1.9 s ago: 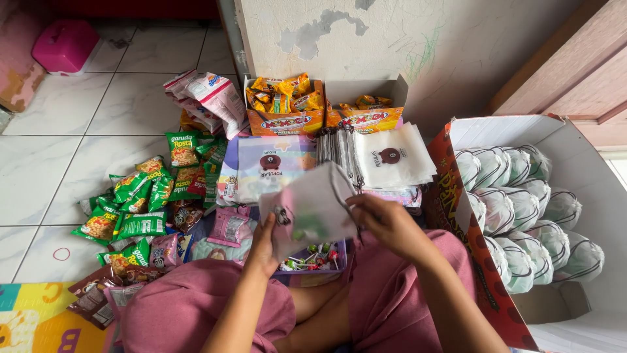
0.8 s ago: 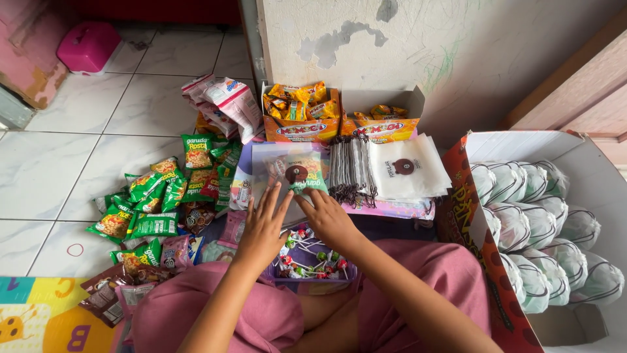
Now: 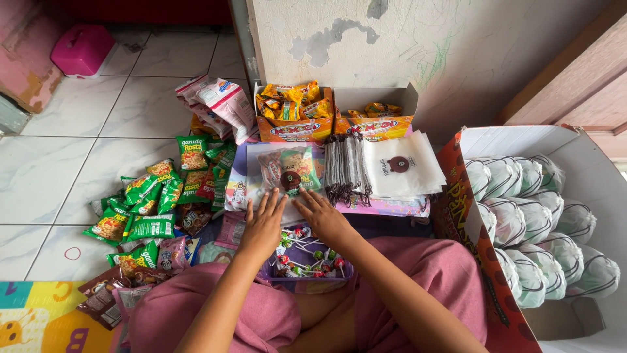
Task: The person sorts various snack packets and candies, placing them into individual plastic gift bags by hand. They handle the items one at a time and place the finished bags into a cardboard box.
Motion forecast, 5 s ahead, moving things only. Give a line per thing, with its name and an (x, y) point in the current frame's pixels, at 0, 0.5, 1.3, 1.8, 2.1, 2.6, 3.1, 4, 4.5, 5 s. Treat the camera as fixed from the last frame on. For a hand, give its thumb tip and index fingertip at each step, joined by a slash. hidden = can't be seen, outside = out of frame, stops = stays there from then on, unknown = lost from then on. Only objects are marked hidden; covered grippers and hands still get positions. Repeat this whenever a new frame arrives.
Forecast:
filled translucent drawstring gift bag with bear print: (289, 183) (288, 188) (288, 191) (288, 189) (288, 189) (286, 187) (283, 181) (393, 160) outside (607, 324)
left hand: (274, 226)/(285, 197) (263, 232)/(271, 208) (249, 246)/(250, 227) (215, 247)/(220, 229) (214, 245)/(218, 230) (239, 254)/(249, 233) (238, 248)/(247, 237) (242, 242)/(247, 223) (268, 239)/(276, 224) (506, 352)/(546, 336)
right hand: (318, 232)/(294, 202) (320, 226)/(304, 211) (338, 230)/(324, 212) (367, 217)/(373, 221) (368, 215)/(374, 221) (304, 240)/(278, 201) (298, 217)/(273, 202) (405, 189)/(408, 157) outside (593, 309)/(609, 336)

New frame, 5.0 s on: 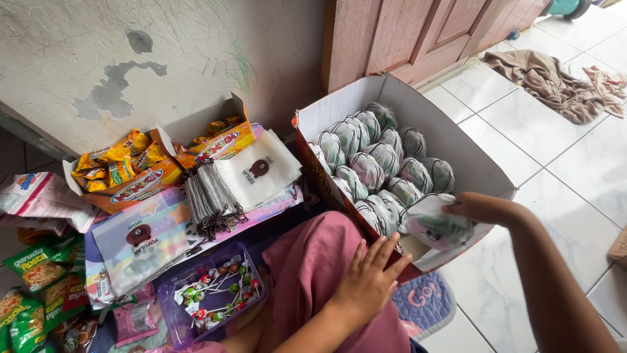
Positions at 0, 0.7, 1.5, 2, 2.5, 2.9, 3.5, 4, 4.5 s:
filled translucent drawstring gift bag with bear print: (439, 222) (404, 243) (403, 247) (403, 246) (385, 254) stops
green Garuda Rosta snack packet: (27, 326) (27, 326) (27, 326) (27, 326) (27, 326) (27, 326) (32, 332) (61, 307) (212, 262)
left hand: (394, 284)/(410, 255) (393, 281)/(407, 256) (388, 280)/(403, 258) (392, 282)/(406, 258) (246, 301)/(260, 284) (85, 349)/(78, 332) (47, 336)/(19, 342) (62, 323)/(65, 319) (200, 275)/(194, 257)
right hand: (442, 209)/(460, 222) (405, 252)/(415, 251) (408, 238)/(412, 247) (424, 253)/(427, 256) (406, 204)/(413, 207) (269, 258)/(261, 255) (239, 292)/(234, 292) (217, 282)/(211, 274) (219, 242)/(229, 249)

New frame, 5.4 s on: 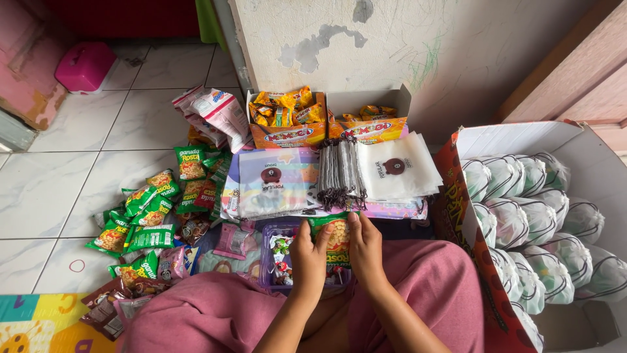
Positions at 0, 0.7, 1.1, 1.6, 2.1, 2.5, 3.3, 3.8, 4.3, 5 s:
green Garuda Rosta snack packet: (334, 238) (336, 257) (335, 243) (336, 242) (329, 229) (333, 233) (330, 244) (329, 230) (331, 229) (361, 196)
left hand: (330, 225)/(317, 239) (334, 241)/(334, 222) (311, 232)/(315, 232) (306, 238)/(311, 235) (316, 250)/(324, 243) (338, 264)/(344, 263) (323, 234)/(320, 221) (322, 219)/(320, 216) (316, 217)/(323, 219) (284, 217)/(293, 206)
right hand: (353, 215)/(356, 235) (336, 227)/(340, 231) (356, 209)/(358, 220) (354, 208)/(359, 221) (356, 211)/(356, 220) (353, 210)/(358, 221) (348, 214)/(348, 221) (340, 220)/(341, 220) (343, 219)/(345, 218) (368, 187)/(372, 189)

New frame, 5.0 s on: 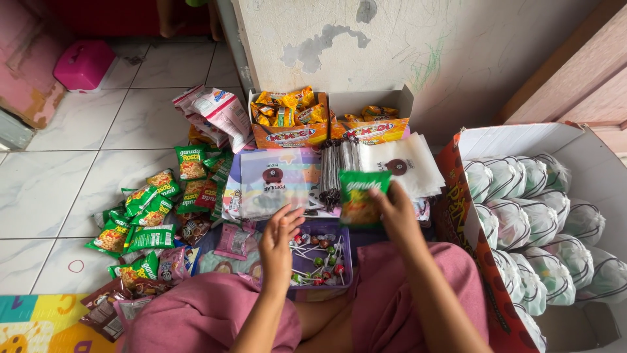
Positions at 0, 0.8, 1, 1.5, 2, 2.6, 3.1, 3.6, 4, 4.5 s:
green Garuda Rosta snack packet: (362, 198) (387, 140) stops
pink Hello Panda snack packet: (172, 263) (172, 263) (172, 263) hidden hidden (351, 256) (345, 239) (347, 241) (345, 235) (339, 233)
left hand: (284, 219)/(293, 208) (255, 247)/(264, 244) (252, 246)/(260, 243) (192, 251)/(173, 271) (196, 260)/(199, 258) (317, 261)/(332, 246) (317, 242)/(321, 248) (320, 244)/(324, 252) (332, 251)/(333, 249) (334, 256)/(333, 252)
right hand: (369, 189)/(373, 191) (393, 131)/(397, 131) (405, 138)/(414, 132) (401, 189)/(394, 189) (406, 188)/(399, 184) (344, 228)/(334, 220) (356, 216)/(347, 208) (356, 212)/(360, 219) (362, 209)/(354, 209) (359, 212)/(362, 219)

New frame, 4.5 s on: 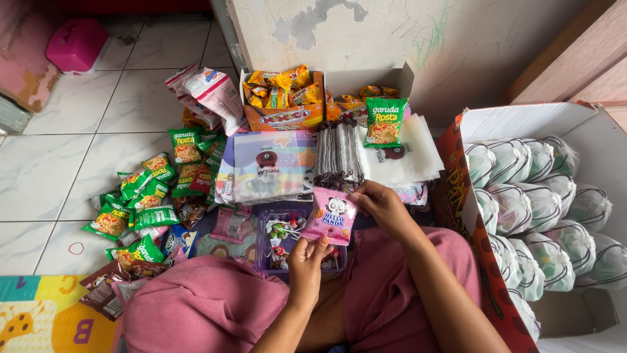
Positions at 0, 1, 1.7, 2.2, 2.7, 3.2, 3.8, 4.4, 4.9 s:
pink Hello Panda snack packet: (331, 216) (328, 205) (336, 204) (390, 144) (384, 138) stops
small orange wrapped snack: hidden (304, 94) (304, 94) (304, 94) (304, 94) (304, 94) (304, 94) (302, 95) (310, 180)
left hand: (325, 239)/(325, 234) (315, 193)/(319, 202) (327, 204)/(323, 198) (297, 244)/(300, 231) (300, 250)/(307, 244) (299, 251)/(304, 243) (300, 251)/(303, 244) (300, 251)/(304, 245) (274, 198)/(282, 181)
right hand: (352, 194)/(355, 202) (333, 206)/(337, 199) (342, 206)/(345, 199) (403, 144)/(405, 143) (394, 138)/(402, 128) (404, 138)/(410, 118) (307, 101)/(316, 73) (306, 94)/(305, 83) (318, 178)/(323, 160)

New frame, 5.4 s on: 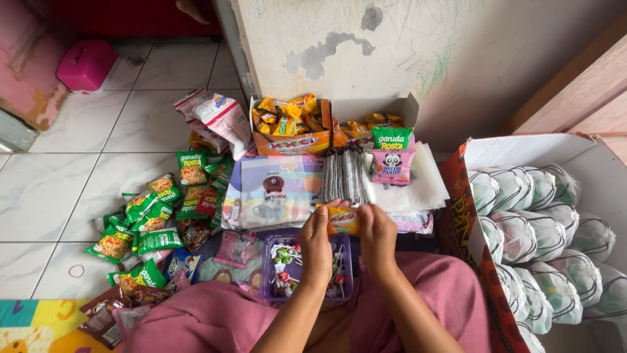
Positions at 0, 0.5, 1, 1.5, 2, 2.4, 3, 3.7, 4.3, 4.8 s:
empty translucent drawstring gift bag with bear print: (274, 190) (274, 190) (274, 190) (274, 190) (274, 190) (274, 190) (276, 186) (275, 188) (276, 199) (287, 220)
green Garuda Rosta snack packet: (392, 142) (392, 142) (392, 142) (392, 142) (392, 142) (392, 142) (392, 142) (388, 138) (340, 199) (331, 229)
small orange wrapped snack: (342, 220) (350, 221) (345, 232) (351, 229) (348, 226) (392, 196) (397, 191) stops
left hand: (323, 206)/(340, 198) (328, 211)/(343, 212) (329, 212)/(329, 233) (329, 218)/(332, 247) (326, 213)/(337, 241) (306, 211)/(317, 232) (287, 218)/(284, 204) (275, 226)/(279, 218) (291, 224)/(288, 222) (323, 235)/(320, 237)
right hand: (362, 208)/(361, 222) (375, 205)/(366, 222) (364, 221)/(360, 227) (379, 206)/(364, 216) (373, 204)/(358, 214) (415, 180)/(408, 196) (418, 170)/(427, 175) (396, 140)/(391, 124) (359, 199)/(364, 194) (330, 231)/(334, 225)

